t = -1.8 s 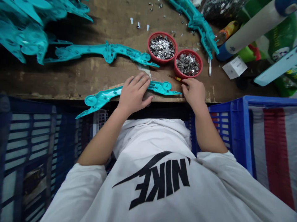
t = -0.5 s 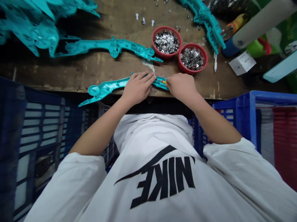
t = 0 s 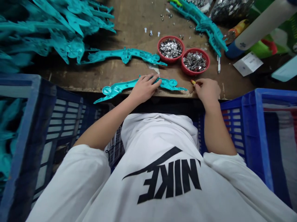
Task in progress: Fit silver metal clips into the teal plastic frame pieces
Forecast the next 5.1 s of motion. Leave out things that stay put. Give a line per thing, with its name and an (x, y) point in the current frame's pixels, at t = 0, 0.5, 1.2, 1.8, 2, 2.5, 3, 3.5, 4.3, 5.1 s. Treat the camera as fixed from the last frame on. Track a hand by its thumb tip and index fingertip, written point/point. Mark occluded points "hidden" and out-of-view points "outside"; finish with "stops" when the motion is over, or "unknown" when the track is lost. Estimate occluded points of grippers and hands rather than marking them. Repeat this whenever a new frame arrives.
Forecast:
teal plastic frame piece: (138, 84) (139, 82) (138, 84) (137, 85) (138, 85) outside (203, 16) (200, 7) hidden hidden
teal plastic frame piece: (124, 54) (124, 54) (124, 54) (124, 54) (124, 54) (124, 54) (124, 54) (121, 53) (146, 45) (173, 29)
left hand: (154, 88)/(162, 82) (154, 88)/(162, 82) (154, 87)/(160, 77) (155, 87)/(161, 80) (155, 88)/(161, 81) (138, 88)/(143, 84) (139, 89)/(141, 87) (134, 63)/(131, 56) (149, 98)/(158, 98) (141, 92)/(145, 86)
right hand: (196, 86)/(194, 83) (167, 90)/(168, 74) (164, 90)/(167, 80) (165, 91)/(167, 80) (165, 91)/(165, 79) (207, 36)/(217, 19) (212, 32)/(223, 28) (175, 47)/(173, 44) (181, 73)/(174, 53) (182, 41)/(185, 32)

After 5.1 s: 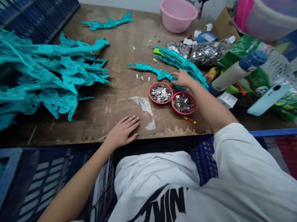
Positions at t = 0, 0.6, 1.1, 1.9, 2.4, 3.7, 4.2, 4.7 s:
right hand: (169, 82)/(171, 74) (183, 74)/(179, 63) (183, 76)/(181, 62) (182, 78)/(179, 69) (179, 76)/(177, 67) unknown

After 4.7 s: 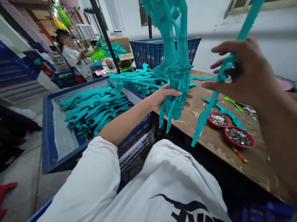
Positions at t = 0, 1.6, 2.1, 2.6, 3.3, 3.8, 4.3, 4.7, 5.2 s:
bunch of teal plastic frame pieces: (174, 67) (93, 102) (6, 121) hidden hidden hidden hidden hidden hidden
left hand: (183, 93)/(187, 91) (121, 135)/(124, 114) unknown

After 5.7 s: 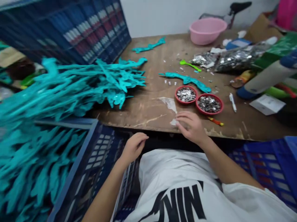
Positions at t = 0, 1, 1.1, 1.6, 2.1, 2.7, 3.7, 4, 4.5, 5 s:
teal plastic frame piece: (187, 80) (193, 81) (201, 78) (206, 76) stops
teal plastic frame piece: hidden hidden hidden hidden hidden (156, 97) (151, 109) stops
blue crate of teal pieces: (46, 170) (46, 170) (46, 170) (46, 170) (46, 170) (46, 170) (32, 190) (27, 201) outside (143, 119)
left hand: (144, 141)/(151, 142) (192, 84)/(195, 85) (203, 83)/(204, 83) (153, 67)/(155, 61) unknown
right hand: (178, 123)/(176, 121) (214, 121)/(212, 124) (212, 121)/(210, 124) (211, 121)/(212, 123) (215, 119)/(215, 121) (282, 29)/(259, 32) (163, 150)/(164, 154) (136, 154)/(132, 150) (118, 165)/(104, 162) (200, 83)/(192, 83)

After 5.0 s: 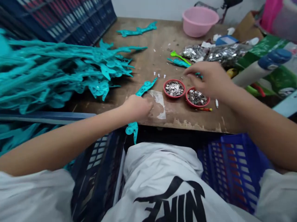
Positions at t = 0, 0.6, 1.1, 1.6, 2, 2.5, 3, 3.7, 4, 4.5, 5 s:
teal plastic frame piece: (137, 104) (136, 102) (150, 97) (149, 85) (146, 85) (150, 92) (153, 109) (155, 108) (155, 108) (156, 109) (159, 112)
left hand: (147, 114)/(146, 111) (146, 105)/(143, 96) (152, 108)/(157, 99) (147, 73)/(145, 70) (141, 77)/(140, 76) (157, 90)/(161, 84) (158, 119)/(163, 116) (158, 122)/(166, 120) (159, 123)/(166, 121) (158, 123)/(166, 118) (163, 125)/(167, 119)
right hand: (186, 77)/(179, 76) (195, 98)/(193, 99) (200, 87)/(196, 89) (199, 84)/(195, 81) (199, 81)/(198, 79) (197, 79)/(199, 78) (182, 102)/(180, 102) (175, 110)/(171, 113) (174, 110)/(170, 114) (175, 105)/(168, 99) (176, 99)/(171, 98)

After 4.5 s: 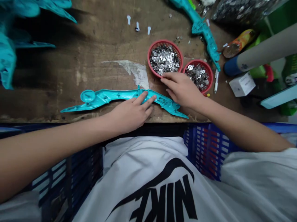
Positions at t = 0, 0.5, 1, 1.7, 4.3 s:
small red and yellow screwdriver: (207, 95) hidden hidden hidden (187, 95)
teal plastic frame piece: (138, 96) (143, 101) (144, 102) (140, 100) (137, 97)
left hand: (142, 116)/(153, 109) (149, 119)/(154, 110) (143, 124)/(154, 115) (146, 113)/(149, 108) (149, 107)/(148, 107)
right hand: (166, 91)/(155, 80) (168, 80)/(160, 78) (170, 75)/(164, 76) (173, 75)/(169, 75) (177, 96)/(187, 94)

